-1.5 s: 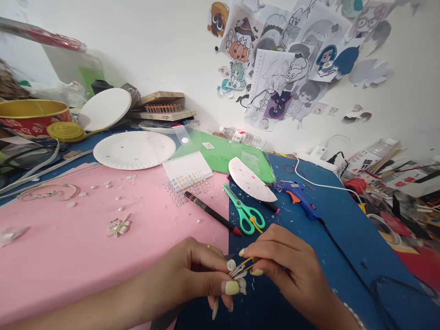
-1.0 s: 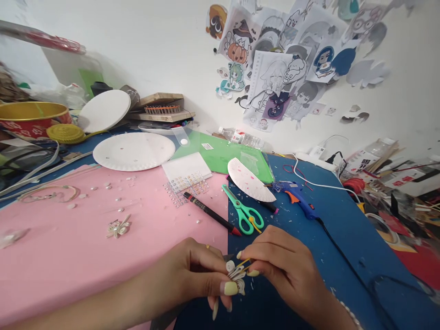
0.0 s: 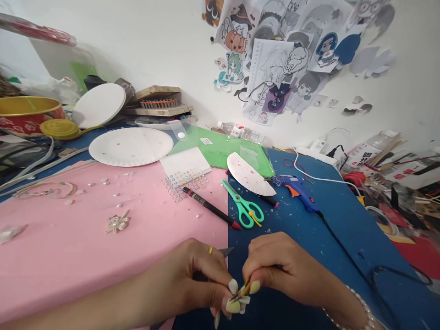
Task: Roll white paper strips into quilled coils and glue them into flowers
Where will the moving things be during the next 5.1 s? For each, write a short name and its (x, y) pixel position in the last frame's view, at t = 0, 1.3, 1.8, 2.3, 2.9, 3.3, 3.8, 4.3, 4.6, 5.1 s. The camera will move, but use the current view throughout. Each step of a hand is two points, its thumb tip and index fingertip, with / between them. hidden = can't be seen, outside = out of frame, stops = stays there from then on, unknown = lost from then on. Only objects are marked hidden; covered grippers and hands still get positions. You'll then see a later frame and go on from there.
white quilled paper flower: (238, 296) (232, 259) (233, 257) (232, 258) (234, 259) (231, 256) (234, 283) (237, 295) (238, 297) (237, 289)
yellow tweezers: (247, 286) (251, 242) (248, 250) (247, 251) (248, 252) (250, 251) (247, 259) (248, 275) (249, 283) (252, 277)
left hand: (246, 305)/(250, 324) (236, 266)/(241, 280) (236, 264)/(241, 275) (243, 283)/(246, 295) (244, 278)/(246, 290) (240, 277)/(240, 285) (236, 304)/(243, 303) (238, 318)/(247, 327) (236, 313)/(250, 319) (239, 311)/(248, 315)
right hand: (250, 281)/(244, 294) (253, 244)/(244, 244) (250, 254)/(242, 252) (253, 252)/(244, 250) (251, 253)/(242, 249) (257, 256)/(247, 248) (253, 259)/(239, 260) (252, 264)/(248, 281) (252, 265)/(254, 289) (248, 256)/(256, 285)

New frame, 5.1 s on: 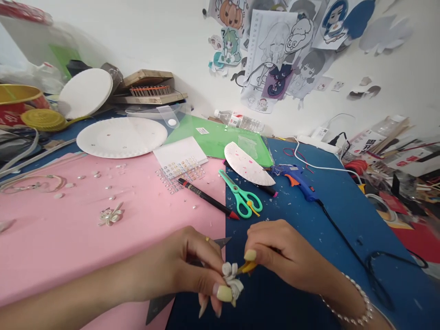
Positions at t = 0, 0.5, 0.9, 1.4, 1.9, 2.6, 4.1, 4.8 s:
white quilled paper flower: (232, 280) (229, 243) (228, 255) (229, 258) (220, 234) (212, 231) (217, 243) (217, 248)
yellow tweezers: (248, 267) (252, 231) (252, 237) (249, 235) (243, 232) (240, 236) (236, 249) (235, 251)
left hand: (234, 301)/(243, 305) (237, 257)/(236, 262) (233, 248)/(237, 239) (237, 259)/(237, 247) (226, 225)/(224, 227) (221, 221)/(219, 229) (227, 229)/(218, 236) (228, 233)/(220, 238)
right hand: (243, 247)/(252, 274) (233, 242)/(237, 243) (230, 250)/(235, 250) (229, 242)/(231, 244) (245, 224)/(240, 246) (241, 229)/(240, 252) (229, 249)/(235, 264) (228, 254)/(238, 265)

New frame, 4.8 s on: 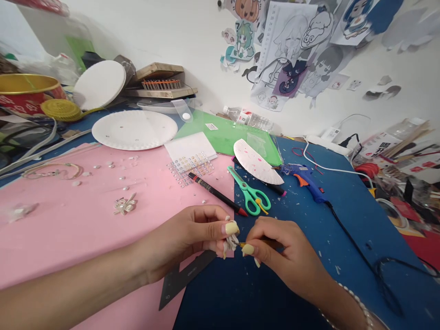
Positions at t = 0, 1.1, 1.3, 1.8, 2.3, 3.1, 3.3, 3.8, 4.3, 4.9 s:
white quilled paper flower: (230, 241) (232, 226) (233, 230) (233, 232) (234, 248) (234, 272) (234, 252) (234, 260) (234, 270) (230, 232)
yellow tweezers: (246, 246) (259, 230) (256, 232) (256, 233) (253, 244) (251, 263) (253, 247) (251, 255) (250, 263) (255, 235)
left hand: (241, 228)/(233, 232) (237, 216)/(234, 224) (238, 220)/(234, 230) (238, 222)/(234, 233) (241, 236)/(235, 243) (242, 258)/(239, 260) (241, 242)/(236, 247) (242, 247)/(237, 255) (245, 255)/(239, 261) (237, 220)/(230, 226)
right hand: (240, 249)/(249, 259) (251, 236)/(251, 233) (248, 237)/(249, 236) (249, 235)/(247, 234) (247, 248)/(248, 252) (241, 270)/(246, 272) (242, 252)/(243, 253) (243, 261)/(243, 264) (244, 272)/(245, 276) (249, 238)/(246, 241)

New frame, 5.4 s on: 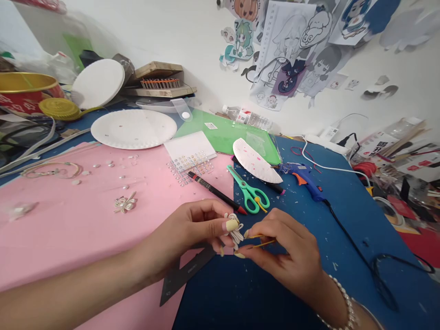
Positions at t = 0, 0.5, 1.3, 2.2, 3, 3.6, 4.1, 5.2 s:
white quilled paper flower: (234, 232) (239, 229) (234, 239) (235, 236) (234, 238) (236, 247) (237, 256) (235, 244)
yellow tweezers: (261, 241) (276, 246) (272, 228) (258, 238) (260, 234) (253, 250) (256, 260) (254, 248)
left hand: (241, 223)/(235, 228) (242, 230)/(236, 233) (245, 248)/(240, 248) (244, 246)/(248, 254) (240, 241)/(242, 251) (243, 256)/(240, 259) (241, 267)/(237, 265) (241, 252)/(238, 256)
right hand: (241, 251)/(250, 241) (253, 233)/(250, 232) (257, 237)/(246, 220) (258, 229)/(257, 254) (257, 236)/(253, 237) (252, 240)/(250, 266) (252, 256)/(258, 284) (249, 236)/(248, 271)

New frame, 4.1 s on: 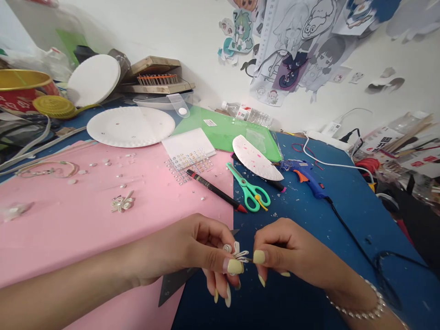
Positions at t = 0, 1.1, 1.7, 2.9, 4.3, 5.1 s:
white quilled paper flower: (236, 256) (234, 244) (235, 243) (235, 246) (234, 233) (236, 243)
yellow tweezers: (256, 260) (254, 248) (254, 248) (253, 249) (258, 230) (254, 237)
left hand: (240, 268)/(236, 265) (241, 252)/(237, 256) (241, 254)/(238, 256) (245, 257)/(237, 258) (244, 245)/(244, 249) (245, 254)/(249, 262)
right hand: (251, 256)/(258, 284) (249, 236)/(248, 271) (250, 241)/(246, 269) (249, 243)/(251, 275) (254, 233)/(249, 232) (249, 240)/(250, 243)

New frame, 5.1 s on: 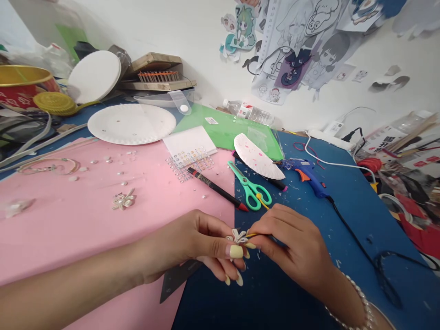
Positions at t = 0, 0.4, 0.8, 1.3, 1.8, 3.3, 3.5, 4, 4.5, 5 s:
white quilled paper flower: (238, 241) (239, 244) (241, 246) (238, 238) (238, 236) (238, 261) (239, 264) (242, 273) (241, 315) (241, 258)
yellow tweezers: (256, 236) (256, 239) (257, 242) (253, 236) (250, 238) (247, 239) (247, 248) (250, 266) (246, 308) (285, 233)
left hand: (246, 252)/(251, 261) (247, 254)/(252, 269) (252, 260)/(253, 274) (248, 247)/(245, 258) (248, 245)/(246, 258) (244, 281)/(246, 280) (245, 281)/(247, 282) (243, 292)/(251, 290) (235, 329)/outside (244, 269)/(246, 272)
right hand: (250, 238)/(251, 241) (253, 240)/(251, 238) (256, 245)/(256, 233) (250, 238)/(244, 233) (250, 239)/(242, 233) (250, 238)/(243, 244) (249, 245)/(244, 253) (248, 260)/(251, 272) (246, 310)/(254, 310) (257, 269)/(258, 240)

